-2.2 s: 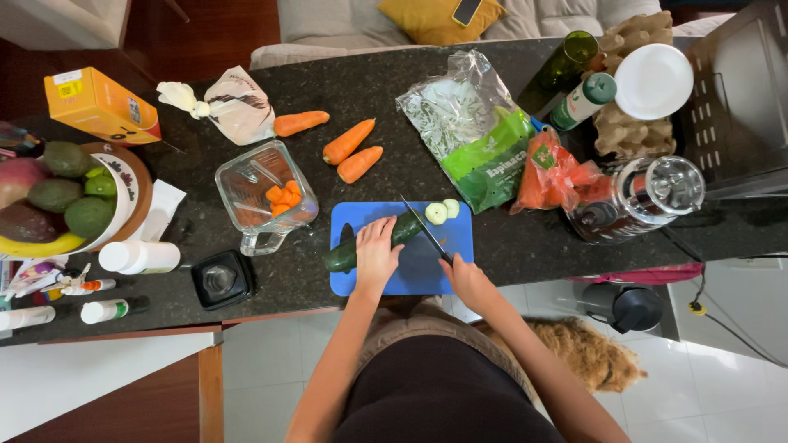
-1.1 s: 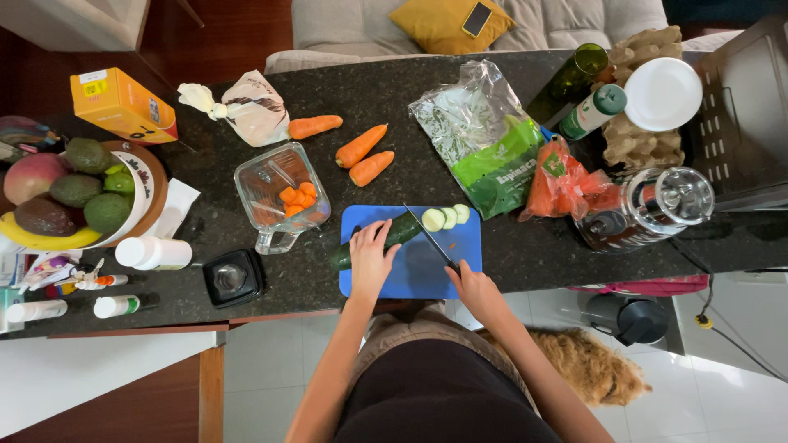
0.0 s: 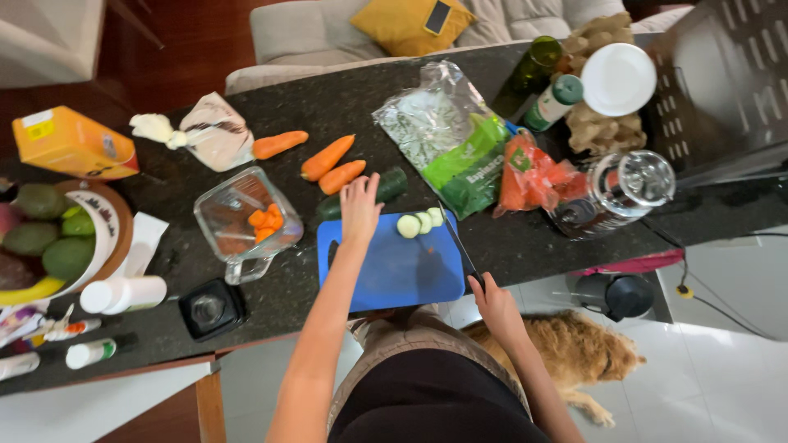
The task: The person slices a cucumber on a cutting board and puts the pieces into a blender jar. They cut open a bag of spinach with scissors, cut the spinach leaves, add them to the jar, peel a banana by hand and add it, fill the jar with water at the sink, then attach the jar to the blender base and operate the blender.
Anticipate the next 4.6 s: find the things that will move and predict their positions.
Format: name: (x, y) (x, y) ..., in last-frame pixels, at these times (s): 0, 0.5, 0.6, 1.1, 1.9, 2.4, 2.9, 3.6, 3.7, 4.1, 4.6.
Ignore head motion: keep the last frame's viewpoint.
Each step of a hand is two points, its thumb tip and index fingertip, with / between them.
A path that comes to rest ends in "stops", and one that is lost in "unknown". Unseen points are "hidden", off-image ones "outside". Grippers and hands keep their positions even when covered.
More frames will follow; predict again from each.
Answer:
dark green cucumber: (364, 194) (355, 188) (355, 188) (355, 188) (355, 188) (379, 214) (380, 243) (384, 245) (386, 241) (389, 240) (371, 207)
black-handled kitchen knife: (462, 250) (483, 256) (473, 251) (421, 247) (462, 258) (457, 252) (436, 243) (429, 232) (427, 232) (430, 234) (476, 262)
bunch of cucumber slices: (420, 223) (427, 217) (424, 218) (372, 221) (266, 226) stops
left hand: (383, 205)/(376, 174) (427, 245)/(445, 216) (423, 244)/(438, 215) (230, 187)/(215, 154) (387, 205)/(369, 172) (380, 234)/(385, 201) (389, 260)/(396, 228) (394, 260)/(396, 226) (392, 260)/(402, 228) (393, 257)/(395, 223) (371, 222)/(372, 188)
right hand: (473, 282)/(483, 291) (487, 283)/(494, 293) (483, 282)/(491, 283) (449, 267)/(457, 274) (474, 282)/(483, 288) (467, 279)/(479, 279) (452, 272)/(465, 277) (441, 257)/(456, 263) (434, 252)/(447, 254) (435, 254)/(449, 251) (475, 277)/(485, 268)

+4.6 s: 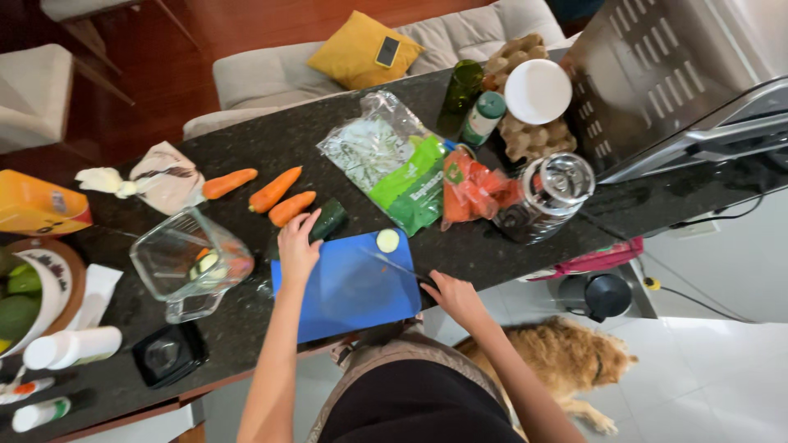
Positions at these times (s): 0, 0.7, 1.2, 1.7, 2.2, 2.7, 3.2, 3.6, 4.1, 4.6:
dark green cucumber: (315, 229) (293, 207) stops
black-handled kitchen knife: (404, 269) (440, 246) (402, 256) stops
single cucumber slice: (388, 240) (390, 225) (165, 214) (187, 250) stops
green and clear plastic spinach bag: (388, 160) (388, 160) (388, 160) (388, 160) (388, 160) (398, 141) (348, 174) (339, 203) (357, 217) (344, 204)
bunch of spinach leaves: (378, 155) (378, 155) (378, 155) (378, 155) (378, 155) (390, 140) (341, 179) (337, 212) (353, 235) (345, 224)
left hand: (322, 243)/(318, 211) (393, 239)/(391, 217) (191, 229)/(158, 217) (213, 274)/(214, 260) (284, 275)/(289, 261) (316, 238)/(319, 225) (281, 153)/(310, 151) (273, 176)/(322, 171) (335, 196)/(335, 197) (309, 184)/(324, 176)
right hand: (425, 287)/(435, 278) (458, 270)/(458, 254) (433, 256)/(431, 240) (396, 233)/(407, 196) (405, 177)/(404, 175) (395, 180)/(402, 161) (403, 239)/(386, 203) (363, 218)/(362, 175) (343, 214)/(337, 205) (328, 206)/(316, 176)

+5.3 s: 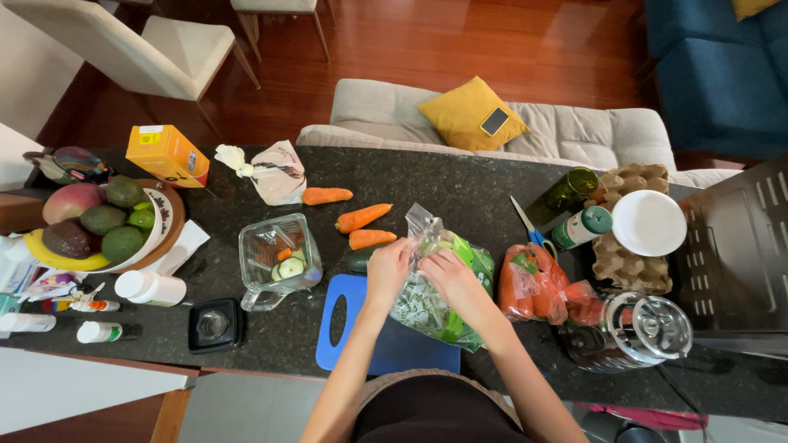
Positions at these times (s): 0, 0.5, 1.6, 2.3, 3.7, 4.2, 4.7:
green and clear plastic spinach bag: (440, 281) (458, 282) (442, 190) (423, 202) (428, 205) (430, 211) (430, 211)
blue-handled scissors: (534, 233) (534, 233) (534, 233) (536, 220) (435, 278) (434, 284) (437, 292)
bunch of spinach leaves: (433, 295) (453, 303) (447, 201) (429, 208) (438, 211) (441, 220) (443, 220)
left hand: (410, 244)/(413, 244) (429, 248)/(428, 252) (423, 179)/(432, 173) (411, 225)/(403, 188) (408, 222)/(407, 187) (413, 254)/(403, 192) (414, 256)/(404, 192)
right hand: (421, 276)/(423, 270) (432, 284)/(438, 268) (540, 243)/(545, 242) (540, 237)/(548, 222) (429, 298)/(411, 289) (445, 311)/(411, 302) (440, 321)/(415, 310)

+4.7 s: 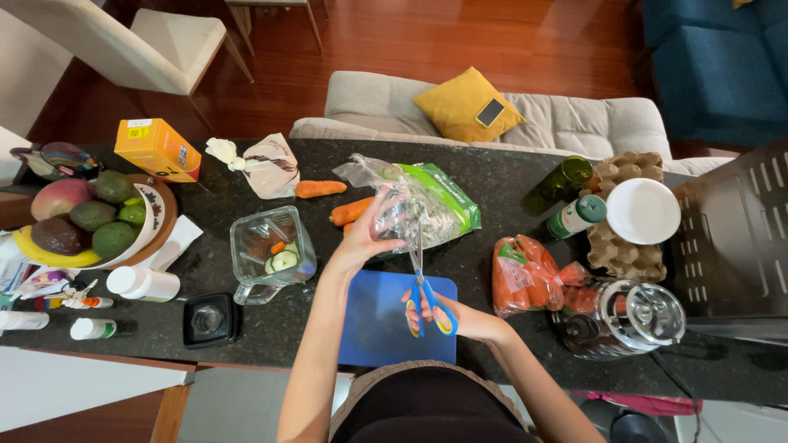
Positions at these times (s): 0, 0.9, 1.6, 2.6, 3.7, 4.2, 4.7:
green and clear plastic spinach bag: (419, 203) (420, 212) (425, 217) (431, 225) (443, 233) (448, 236) (420, 237)
blue-handled scissors: (421, 283) (420, 276) (417, 278) (417, 276) (428, 270) (471, 289) (494, 301)
bunch of spinach leaves: (431, 212) (429, 223) (432, 228) (436, 234) (450, 242) (454, 243) (423, 241)
left hand: (403, 249)/(392, 184) (407, 262)/(400, 194) (402, 269)/(394, 199) (398, 282)/(405, 223) (410, 262)/(412, 235) (386, 233)/(377, 207) (360, 221)/(355, 198)
right hand: (429, 313)/(405, 302) (435, 306)/(404, 295) (423, 305)/(405, 297) (417, 291)/(406, 294) (423, 293)/(419, 286) (477, 334)/(475, 300) (517, 328)/(495, 299)

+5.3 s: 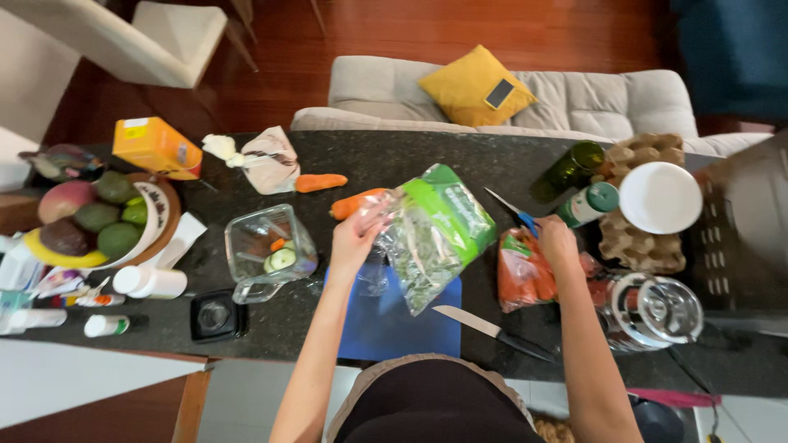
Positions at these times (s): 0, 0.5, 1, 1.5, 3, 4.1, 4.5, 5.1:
green and clear plastic spinach bag: (431, 234) (445, 236) (443, 235) (442, 238) (452, 235) (441, 235) (449, 264) (449, 245)
bunch of spinach leaves: (432, 242) (446, 243) (444, 244) (437, 260) (470, 247) (470, 250) (457, 262) (482, 251)
left hand: (378, 224)/(378, 200) (408, 226)/(408, 207) (410, 255)/(396, 231) (404, 286)/(402, 261) (364, 222)/(349, 202) (364, 236)/(364, 212) (394, 219)/(400, 206) (361, 209)/(361, 225)
right hand: (535, 224)/(533, 217) (421, 261)/(419, 247) (428, 255)/(426, 246) (470, 230)/(473, 224) (491, 247)/(503, 239) (467, 249)/(497, 209) (454, 276)/(458, 227) (502, 252)/(495, 224)

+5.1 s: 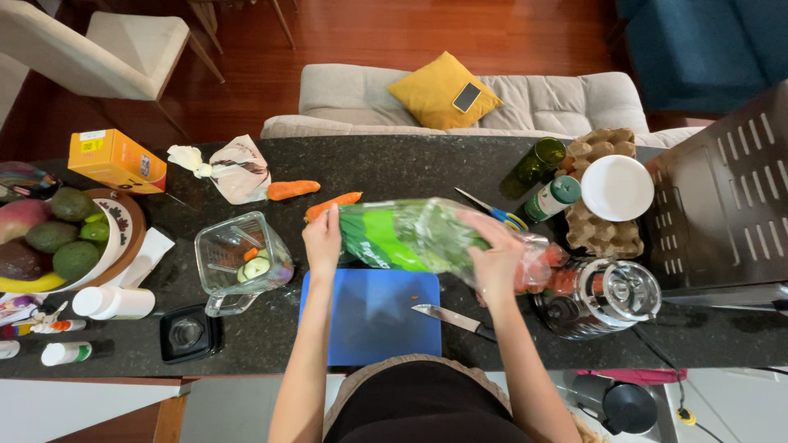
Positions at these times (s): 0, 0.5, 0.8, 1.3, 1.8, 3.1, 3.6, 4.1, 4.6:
green and clear plastic spinach bag: (419, 236) (378, 224) (388, 212) (393, 216) (393, 216) (454, 199) (456, 195) (545, 120) (438, 137)
bunch of spinach leaves: (449, 240) (539, 209) (525, 207) (469, 220) (398, 243) (356, 257) (306, 259) (291, 267) (340, 291)
left hand: (332, 208)/(332, 224) (299, 203)/(303, 214) (312, 170)/(308, 170) (411, 210)/(429, 224) (417, 222)/(412, 196) (355, 277)/(350, 253) (297, 290)/(283, 265) (289, 308)/(270, 286) (343, 318)/(352, 282)
right hand: (468, 240)/(460, 213) (606, 227)/(620, 218) (591, 232)/(605, 223) (494, 234)/(512, 219) (427, 303)/(427, 274) (484, 185)/(479, 195) (507, 169)/(498, 171) (595, 111)/(597, 104) (416, 183)/(395, 174)

